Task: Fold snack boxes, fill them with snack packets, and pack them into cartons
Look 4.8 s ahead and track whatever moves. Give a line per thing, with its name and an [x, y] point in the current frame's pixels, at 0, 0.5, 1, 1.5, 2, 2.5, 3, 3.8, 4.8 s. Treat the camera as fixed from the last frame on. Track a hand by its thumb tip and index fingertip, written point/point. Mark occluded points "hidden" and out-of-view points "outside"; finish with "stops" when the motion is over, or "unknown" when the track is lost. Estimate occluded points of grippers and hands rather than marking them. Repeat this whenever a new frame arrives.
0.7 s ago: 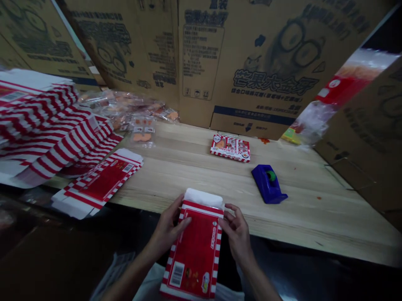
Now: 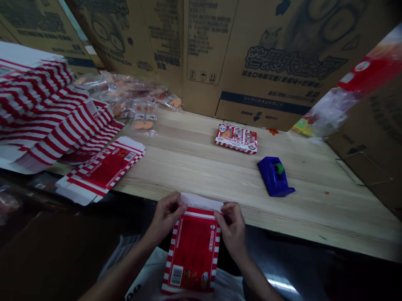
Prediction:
red and white striped snack box: [193, 249] [192, 251] [192, 254] [192, 251] [196, 252] [204, 254] [219, 238] [212, 233] [213, 261]
left hand: [187, 205]/[181, 212] [186, 210]/[190, 213] [186, 207]/[186, 210] [185, 207]/[185, 212] [191, 218]/[191, 220] [198, 213]/[198, 214] [209, 209]/[204, 209] [203, 206]/[198, 206] [213, 212]/[209, 213]
right hand: [217, 211]/[220, 210] [215, 214]/[211, 216] [210, 212]/[213, 217] [211, 216]/[211, 217] [215, 219]/[215, 222] [221, 219]/[219, 224] [251, 211]/[248, 207] [290, 184]/[291, 187] [217, 219]/[224, 218]

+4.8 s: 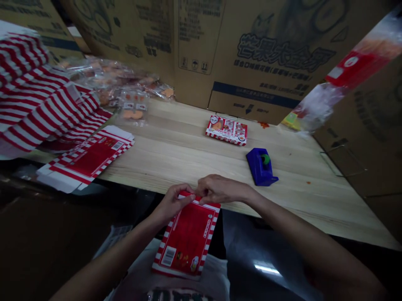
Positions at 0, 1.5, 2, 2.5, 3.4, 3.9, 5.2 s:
red and white striped snack box: [188, 237] [179, 173] [221, 123] [228, 118] stops
red and white striped snack box: [91, 156] [91, 156] [88, 156] [85, 156] [176, 181] [183, 191] [184, 220]
left hand: [196, 197]/[193, 199] [145, 167]/[141, 148] unknown
right hand: [200, 204]/[206, 203] [206, 176]/[206, 170] [238, 130]/[240, 128] [221, 144]/[224, 140] [186, 182]/[188, 173] [199, 182]/[200, 175] [207, 190]/[209, 181]

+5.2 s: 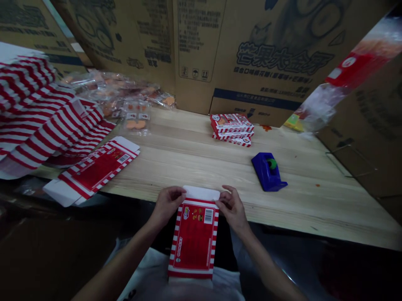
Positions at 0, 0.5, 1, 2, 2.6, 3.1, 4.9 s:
red and white striped snack box: [195, 234] [195, 239] [198, 240] [205, 235] [203, 223] [183, 225] [152, 171]
left hand: [187, 196]/[186, 194] [188, 202]/[187, 205] [189, 199]/[187, 205] [198, 206]/[192, 201] [195, 187]/[189, 182] [212, 191]/[209, 189] [131, 114]/[129, 114]
right hand: [217, 200]/[218, 190] [214, 207]/[214, 207] [216, 203]/[219, 208] [282, 177]/[280, 182] [290, 189]/[286, 193] [233, 202]/[236, 209] [210, 173]/[210, 177]

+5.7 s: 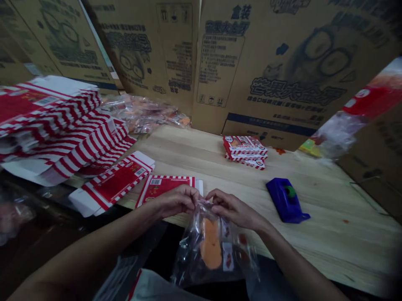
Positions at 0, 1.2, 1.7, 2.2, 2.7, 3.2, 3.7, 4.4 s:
red and white striped snack box: [168, 190] [182, 203] [192, 208] [200, 218] [212, 264] [212, 281] [213, 286] [216, 286]
clear packet with orange snacks: [214, 247] [226, 211] [225, 210] hidden hidden hidden hidden hidden
left hand: [195, 207]/[198, 206] [181, 224]/[191, 190] [193, 229]/[198, 194] [204, 224]/[190, 194] [197, 232]/[196, 210] [200, 234]/[196, 240] [203, 238]/[204, 239] [206, 230]/[203, 236]
right hand: [212, 207]/[204, 200] [219, 194]/[211, 190] [229, 208]/[224, 197] [223, 218]/[234, 221] [234, 234]/[236, 219] [230, 239]/[232, 246] [235, 239]/[227, 239] [229, 235]/[231, 242]

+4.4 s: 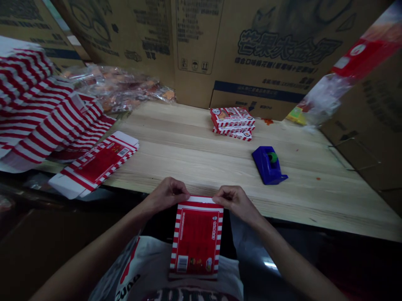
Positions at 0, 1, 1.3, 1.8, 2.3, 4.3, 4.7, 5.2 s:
red and white striped snack box: [197, 237] [196, 233] [194, 231] [199, 239] [202, 242] hidden [237, 116] [237, 116]
red and white striped snack box: [98, 164] [98, 164] [98, 164] [98, 164] [98, 164] [97, 159] [172, 153] [182, 178]
left hand: [191, 196]/[189, 202] [193, 199]/[190, 201] [191, 199]/[187, 201] [195, 199]/[194, 204] [201, 203]/[199, 211] [115, 163]/[94, 140] [169, 173]/[153, 138] [173, 178]/[170, 168]
right hand: [212, 198]/[215, 204] [282, 171]/[282, 174] [290, 174]/[290, 177] [287, 187]/[287, 190] [207, 210]/[213, 204] unknown

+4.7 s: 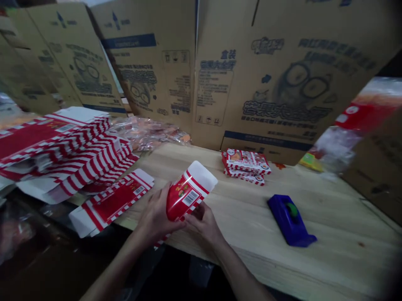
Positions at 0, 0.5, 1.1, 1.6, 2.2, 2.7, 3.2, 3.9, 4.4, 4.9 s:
red and white striped snack box: [185, 198] [195, 229] [205, 240] [206, 294] outside outside outside outside [210, 280] [204, 269]
left hand: [180, 218]/[170, 181] [185, 227]/[182, 213] [188, 244]/[190, 245] [193, 243]/[194, 222] [194, 244]/[194, 235] [197, 246]/[198, 243] [195, 250]/[199, 252] [200, 256]/[204, 251] [197, 229]/[192, 221] [199, 223]/[193, 216]
right hand: [185, 218]/[188, 197] [208, 226]/[205, 220] [222, 231]/[217, 222] [232, 253]/[233, 233] [228, 258]/[227, 238] [227, 256]/[227, 257] [224, 257]/[224, 253] [231, 264]/[228, 265] [315, 233]/[313, 233] [316, 235]/[315, 240]

